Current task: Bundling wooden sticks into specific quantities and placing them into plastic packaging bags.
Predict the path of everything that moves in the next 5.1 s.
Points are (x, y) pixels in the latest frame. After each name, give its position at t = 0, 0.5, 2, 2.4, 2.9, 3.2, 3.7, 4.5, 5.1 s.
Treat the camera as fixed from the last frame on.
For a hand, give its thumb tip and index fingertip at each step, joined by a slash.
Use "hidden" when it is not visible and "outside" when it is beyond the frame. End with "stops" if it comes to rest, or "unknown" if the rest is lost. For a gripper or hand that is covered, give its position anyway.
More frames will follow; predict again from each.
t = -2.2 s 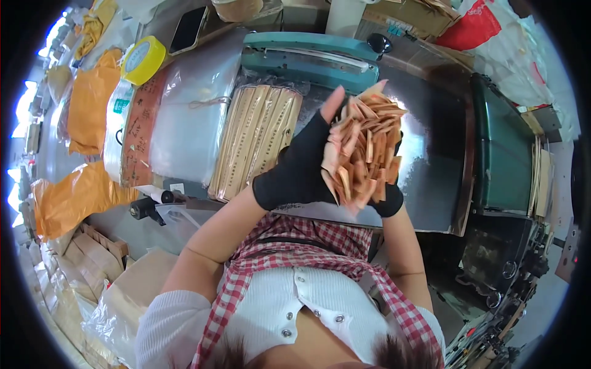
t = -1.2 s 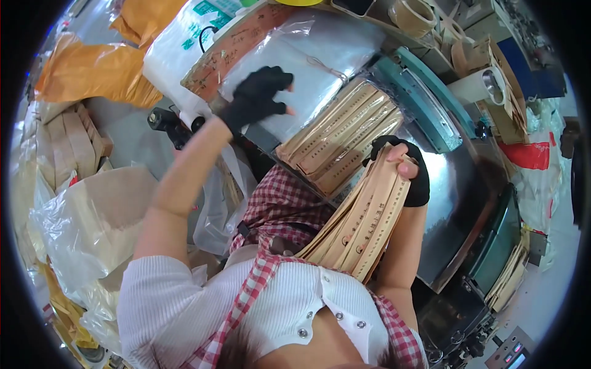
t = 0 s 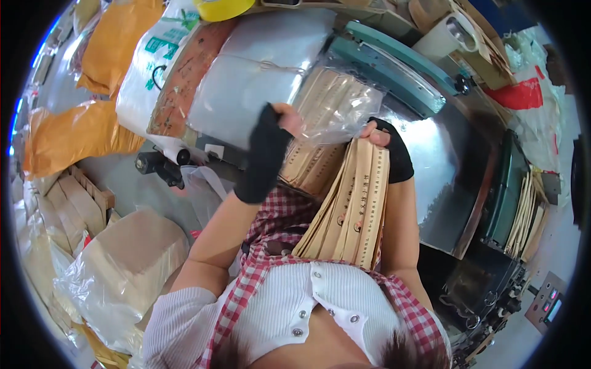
bundle of paper-sleeved sticks: (353, 205) (369, 215) (357, 166) (450, 188) (480, 187) (414, 221) (363, 147) (365, 124) (342, 133)
bagged pack of sleeved sticks: (323, 129) (323, 129) (323, 129) (323, 129) (323, 129) (323, 129) (323, 129) (323, 129) (330, 144)
small clear plastic bag: (334, 109) (362, 120) (363, 154) (453, 187) (487, 188) (412, 230) (371, 133) (365, 121) (344, 128)
left hand: (298, 122)/(299, 114) (345, 95)/(340, 100) (318, 215)/(316, 207) (390, 182)/(394, 169) (486, 150)/(481, 147) (375, 243)/(428, 171) (386, 124)/(385, 116) (301, 131)/(286, 111) (294, 130)/(302, 135)
right hand: (373, 134)/(363, 135) (415, 161)/(405, 157) (369, 216)/(375, 201) (490, 209)/(498, 205) (521, 209)/(541, 197) (455, 241)/(465, 249) (451, 58)/(458, 59) (431, 93)/(452, 86) (367, 142)/(364, 130)

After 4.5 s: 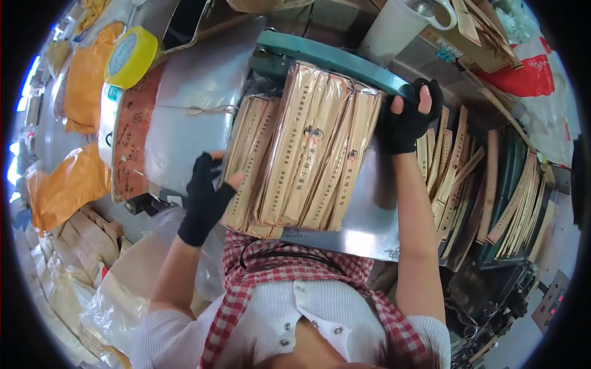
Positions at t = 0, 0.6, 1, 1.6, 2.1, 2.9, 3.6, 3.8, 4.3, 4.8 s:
bundle of paper-sleeved sticks: (316, 149) (290, 166) (285, 197) (241, 203) (163, 221) (198, 229) (203, 226) (205, 240) hidden hidden
bagged pack of sleeved sticks: (249, 161) (276, 181) (278, 210) (240, 221) (168, 226) (197, 239) (202, 228) hidden hidden hidden
small clear plastic bag: (316, 146) (291, 160) (286, 192) (237, 192) (156, 213) (191, 226) (203, 226) (205, 240) hidden hidden
teal heat sealer arm: (334, 61) (348, 59) stops
translucent plastic carrier bag: (180, 235) (180, 235) (180, 235) (201, 260) (204, 267) (163, 303) (191, 262) (197, 243) (197, 244) (197, 215)
left hand: (240, 175)/(225, 155) (233, 176)/(251, 172) (273, 219)/(253, 168) (161, 212)/(149, 206) (162, 226)/(162, 219) (122, 275)/(123, 267) (152, 246)/(150, 238) (151, 250)/(147, 240) (162, 258)/(162, 251) (177, 206)/(167, 195)
right hand: (396, 97)/(425, 83) (311, 180)/(315, 157) (303, 202)/(304, 176) (257, 238)/(251, 207) (185, 259)/(183, 222) (216, 259)/(187, 211) (202, 228)/(207, 215) (249, 240)/(250, 229) (246, 232)/(248, 229) (411, 190)/(436, 177)

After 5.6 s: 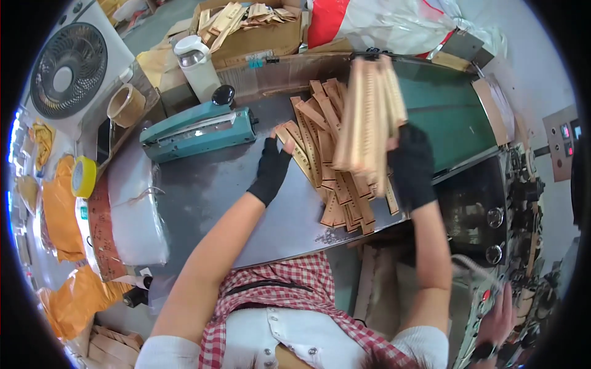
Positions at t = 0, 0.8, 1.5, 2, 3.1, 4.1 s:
bundle of paper-sleeved sticks: (340, 152) (276, 201) (264, 210) (257, 249) stops
long printed paper sleeve strip: hidden (268, 113) (325, 81) (386, 92) (275, 237) (239, 264)
left hand: (297, 147)/(277, 131) (285, 205)/(254, 165) (237, 215)/(224, 196) (351, 130)/(332, 64) (279, 225)/(288, 234) (253, 237)/(267, 228)
right hand: (395, 143)/(402, 130) (279, 218)/(296, 191) (315, 81)/(308, 89) (496, 23)/(445, 11) (418, 24)/(385, 58) (358, 114)/(328, 143)

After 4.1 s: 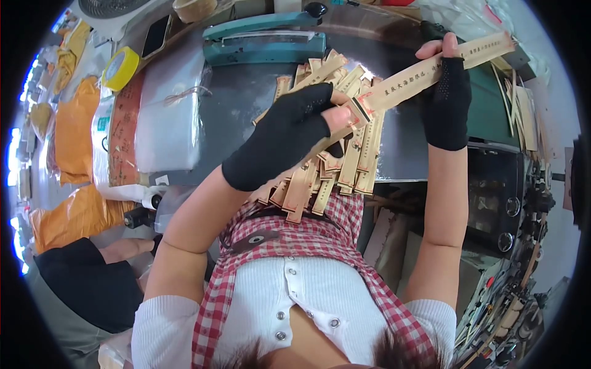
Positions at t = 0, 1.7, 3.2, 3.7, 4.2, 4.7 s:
bundle of paper-sleeved sticks: (323, 143) (328, 130) (253, 127) (247, 130) (265, 121) (267, 91)
left hand: (349, 112)/(356, 113) (331, 121)/(296, 87) (250, 134)/(217, 113) (237, 97)/(217, 80) (275, 106)/(272, 102) (279, 137)/(232, 45)
right hand: (454, 40)/(425, 56) (394, 160)/(405, 152) outside (258, 127)/(282, 110) (265, 120)/(265, 109) (265, 134)/(293, 44)

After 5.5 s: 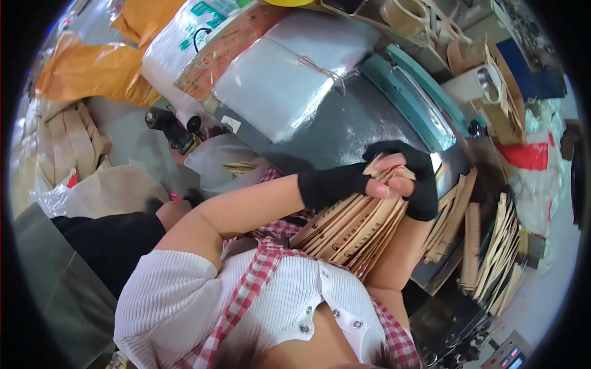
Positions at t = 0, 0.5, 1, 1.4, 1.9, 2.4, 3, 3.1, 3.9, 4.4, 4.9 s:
bundle of paper-sleeved sticks: (358, 221) (339, 204) (337, 203) (329, 198) (346, 209) (341, 197) (338, 169) (338, 186) (388, 222) (369, 174) (381, 142)
small clear plastic bag: (291, 74) (291, 82) (293, 83) (302, 109) (322, 111) (351, 180) (339, 173) (341, 186) (384, 210) (380, 161) (383, 137)
left hand: (388, 194)/(403, 173) (268, 104)/(265, 96) (276, 91)/(273, 92) (289, 94)/(292, 100) (341, 99)/(333, 96) (313, 237)/(317, 230) (271, 225)/(275, 214) (282, 228)/(286, 220) (350, 223)/(390, 175) (383, 168)/(386, 151) (401, 122)/(400, 115)
right hand: (396, 183)/(382, 158) (370, 146)/(357, 145) (367, 144)/(354, 145) (342, 134)/(338, 135) (380, 152)/(374, 150) (333, 223)/(344, 203) (330, 251)/(336, 252) (345, 253)/(350, 253) (410, 208)/(424, 204) (488, 124)/(488, 132) (452, 127)/(458, 123)

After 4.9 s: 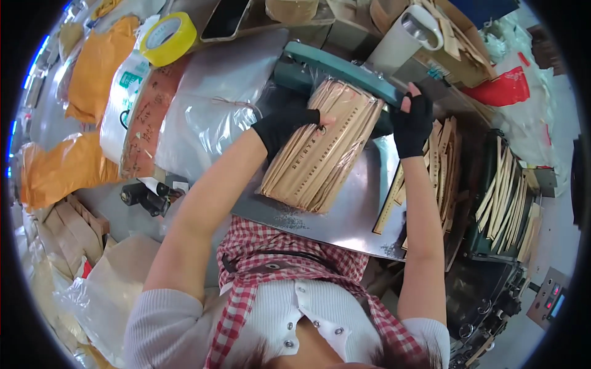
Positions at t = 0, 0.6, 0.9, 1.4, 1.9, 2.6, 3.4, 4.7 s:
translucent plastic carrier bag: (189, 201) (189, 201) (189, 201) (191, 216) (205, 219) (190, 208) hidden (213, 242)
bundle of paper-sleeved sticks: (321, 148) (326, 146) (306, 166) (194, 220) (203, 200) (202, 214) hidden hidden
small clear plastic bag: (323, 140) (326, 141) (312, 148) (186, 220) (195, 197) (198, 213) hidden hidden
bundle of paper-sleeved sticks: (434, 180) (434, 180) (434, 180) (434, 180) (434, 180) (434, 180) (440, 187) (407, 214)
left hand: (332, 119)/(334, 108) (304, 159)/(289, 128) (290, 186)/(272, 149) (157, 216)/(153, 211) (174, 188)/(181, 193) (143, 198)/(141, 194) (382, 172)/(368, 135) (375, 236)/(367, 172)
right hand: (398, 96)/(403, 87) (393, 104)/(419, 95) (310, 175)/(318, 150) (211, 225)/(201, 211) (218, 217)/(212, 197) (229, 227)/(230, 225) (457, 181)/(474, 181) (360, 227)/(377, 192)

